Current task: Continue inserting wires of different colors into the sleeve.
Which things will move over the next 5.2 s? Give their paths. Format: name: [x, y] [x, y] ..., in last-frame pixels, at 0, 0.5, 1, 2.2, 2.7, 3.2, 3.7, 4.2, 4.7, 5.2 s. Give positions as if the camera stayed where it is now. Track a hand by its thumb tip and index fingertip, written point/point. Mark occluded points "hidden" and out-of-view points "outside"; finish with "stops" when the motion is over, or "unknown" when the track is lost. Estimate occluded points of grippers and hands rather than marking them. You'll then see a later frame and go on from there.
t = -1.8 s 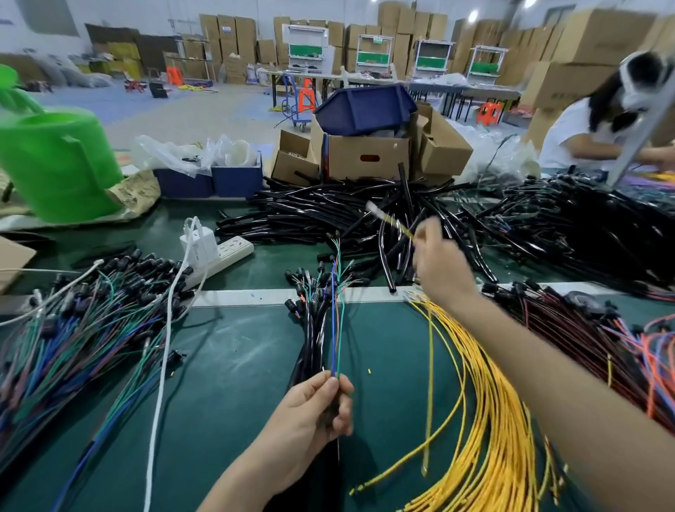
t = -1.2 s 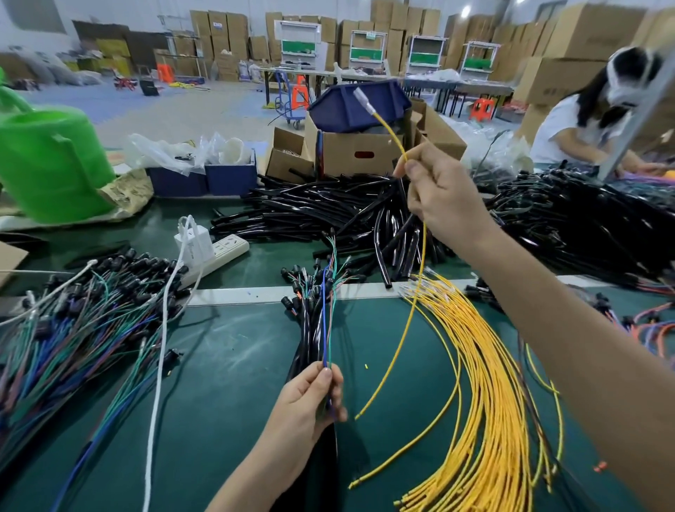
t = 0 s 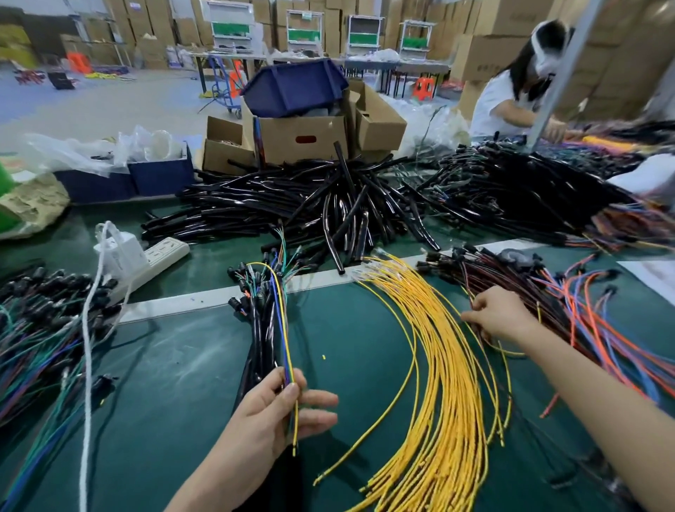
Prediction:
red and black wire pair: [496, 340] [420, 294] [319, 287] [300, 324] [298, 324] [304, 326] [305, 320] [304, 320] [332, 309] [337, 306]
orange and blue wire pair: hidden hidden hidden [584, 324] [586, 319] [586, 163] [338, 321] [320, 338] [316, 328] [298, 344]
left hand: [299, 387]/[307, 387] [304, 388]/[322, 389] [301, 386]/[324, 375] [296, 395]/[318, 382] [276, 407]/[339, 372] [298, 397]/[313, 392] [303, 396]/[315, 390] [306, 396]/[323, 384] [296, 382]/[316, 387] [298, 382]/[314, 386]
right hand: [462, 317]/[477, 327] [394, 213]/[396, 227] [315, 248]/[311, 252] [557, 298]/[559, 292] [609, 267]/[615, 258] outside [381, 225]/[380, 234] [361, 255]/[357, 250] [364, 240]/[356, 232] [270, 291]/[265, 269]

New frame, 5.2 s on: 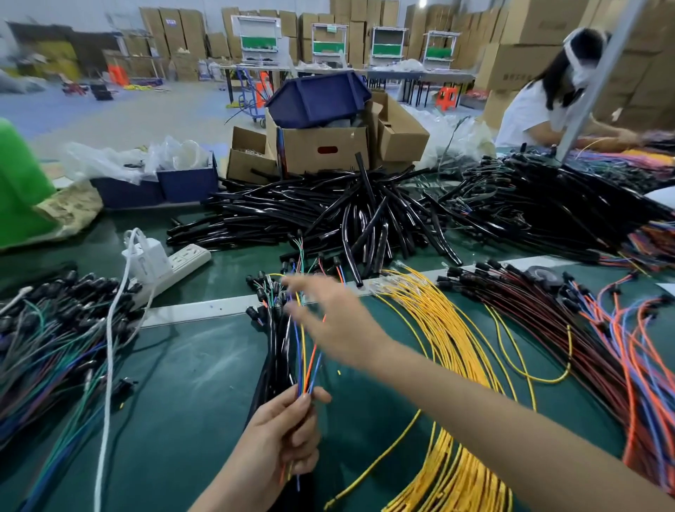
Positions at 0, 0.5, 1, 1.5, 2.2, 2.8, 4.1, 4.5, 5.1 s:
blue, green and brown wire bunch: [298, 343] [354, 318] [365, 337] [364, 339] [364, 342] [378, 341] [384, 306] stops
yellow wire: [304, 348] [369, 318] [387, 335] [385, 338] [388, 344] [399, 344] hidden hidden hidden
red and black wire pair: [354, 322] [360, 318] [369, 331] [369, 334] [370, 341] [384, 340] hidden hidden hidden
orange and blue wire pair: [313, 359] [370, 328] [384, 346] [381, 348] [387, 355] [402, 357] [412, 308] [409, 308] [406, 310]
black plastic sleeve: hidden [358, 255] [358, 255] [358, 255] [358, 255] [358, 255] [362, 241] [356, 239] [262, 369]
left hand: [312, 399]/[328, 404] [291, 397]/[306, 387] [256, 380]/[267, 365] [245, 369]/[280, 359] [280, 394]/[290, 377] [294, 399]/[298, 383] [372, 266]/[390, 258] [366, 263]/[382, 264] [359, 342]/[354, 342]
right hand: [287, 304]/[283, 281] [295, 381]/[313, 380] [318, 381]/[315, 384] [319, 385]/[313, 388] [316, 389]/[299, 382] [315, 392]/[310, 391] [398, 329]/[400, 323] [392, 332]/[394, 325] [395, 328]/[392, 319]

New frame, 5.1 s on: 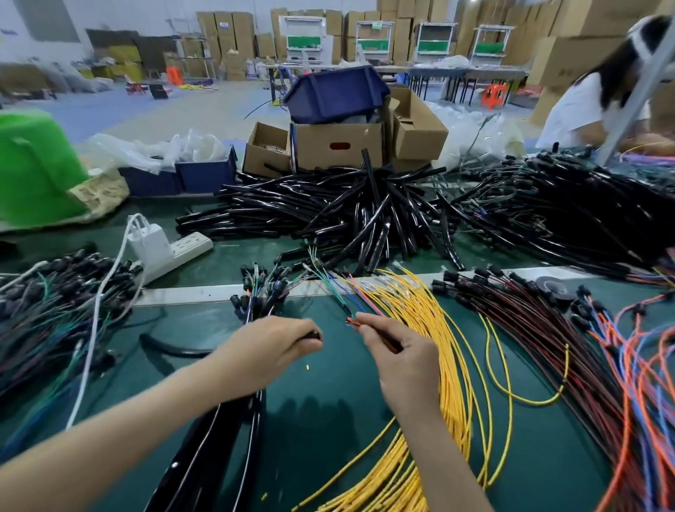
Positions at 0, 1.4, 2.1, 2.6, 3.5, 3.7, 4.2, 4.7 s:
orange and blue wire pair: [371, 309] [378, 324] [377, 325] [380, 325] [382, 330] [385, 333] [380, 336] [353, 324]
black plastic sleeve: [219, 354] [218, 370] [222, 374] [223, 381] [214, 397] [214, 401] [215, 392] [196, 418]
left hand: [321, 337]/[321, 338] [328, 354]/[336, 338] [332, 362]/[326, 363] [334, 366]/[330, 377] [330, 370]/[332, 392] [335, 370]/[338, 392] [340, 379]/[335, 395] [321, 382]/[308, 408]
right hand: [360, 328]/[353, 317] [330, 352]/[325, 353] [331, 360]/[331, 361] [331, 361]/[332, 366] [335, 364]/[336, 373] [345, 343]/[336, 353] [330, 337]/[320, 334] [335, 340]/[317, 338]

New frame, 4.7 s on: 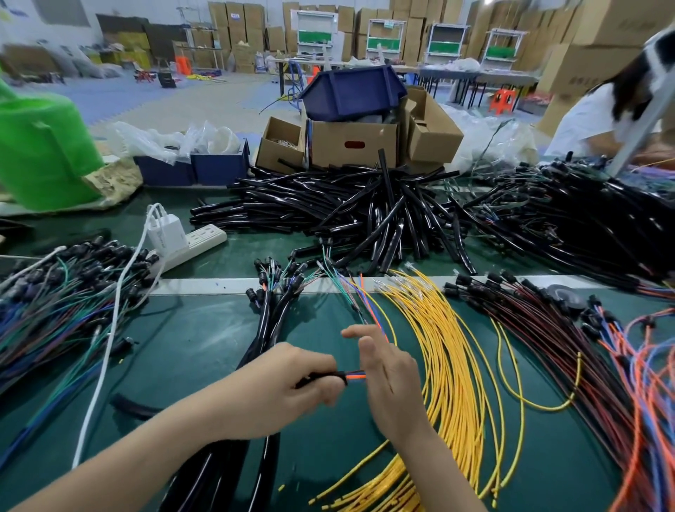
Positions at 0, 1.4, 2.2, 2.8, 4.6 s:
blue, green and brown wire bunch: [361, 306] [331, 286] hidden hidden hidden
orange and blue wire pair: [378, 322] [329, 283] hidden hidden hidden
black plastic sleeve: [230, 406] hidden [3, 479] [132, 428] hidden
left hand: [345, 378]/[333, 402] [241, 324]/[253, 332] [284, 377]/[242, 406] [313, 365]/[280, 391] unknown
right hand: [362, 337]/[339, 334] [357, 230]/[361, 249] [282, 435]/[311, 354] [316, 350]/[342, 322] unknown

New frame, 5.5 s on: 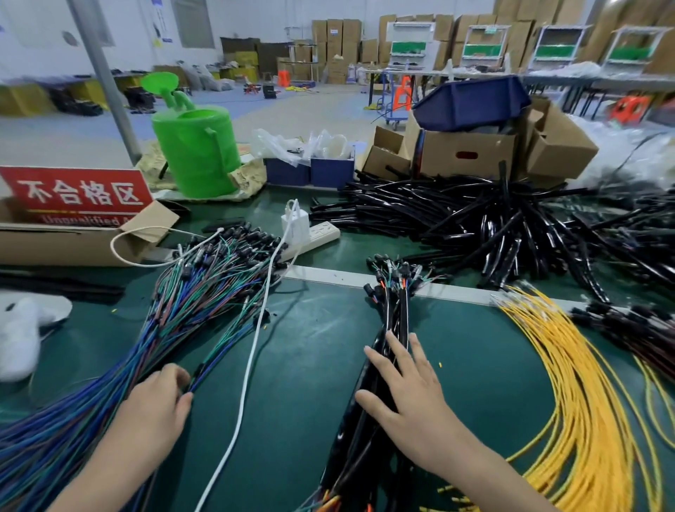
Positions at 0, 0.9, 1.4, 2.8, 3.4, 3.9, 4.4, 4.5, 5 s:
blue, green and brown wire bunch: [190, 385] [287, 384] [413, 383] [468, 284] [434, 353] [434, 357] [433, 356] [433, 359] [433, 373]
yellow wire: hidden hidden hidden hidden hidden [575, 394] [578, 324] [568, 318] [455, 355]
right hand: [358, 384]/[364, 337] [315, 384]/[282, 381] [406, 350]/[404, 340] [470, 232]/[469, 220] [533, 381]/[571, 389] [568, 380]/[569, 378] [596, 295]/[598, 300] [583, 276]/[582, 277] [454, 308]/[446, 304]

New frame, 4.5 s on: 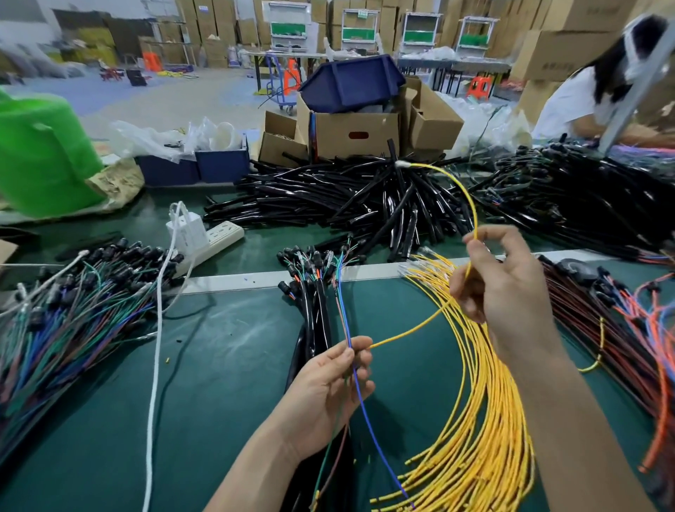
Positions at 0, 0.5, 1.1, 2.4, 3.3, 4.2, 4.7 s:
blue, green and brown wire bunch: [350, 359] [362, 365] [354, 351] [329, 392] [322, 346] [350, 338] [346, 342]
yellow wire: [464, 280] [377, 337] [358, 328] [335, 369] [307, 321] [326, 306] [326, 319]
left hand: [357, 352]/[375, 345] [371, 362]/[393, 353] [360, 315]/[373, 316] [339, 367]/[357, 364] [328, 339]/[333, 330] [378, 374]/[386, 366] [384, 381]/[390, 374]
right hand: [470, 239]/[469, 241] [369, 290]/[362, 287] [356, 378]/[321, 390] [286, 489]/[288, 498] [363, 419]/[341, 403] [394, 410]/[384, 418] [416, 419]/[407, 427]

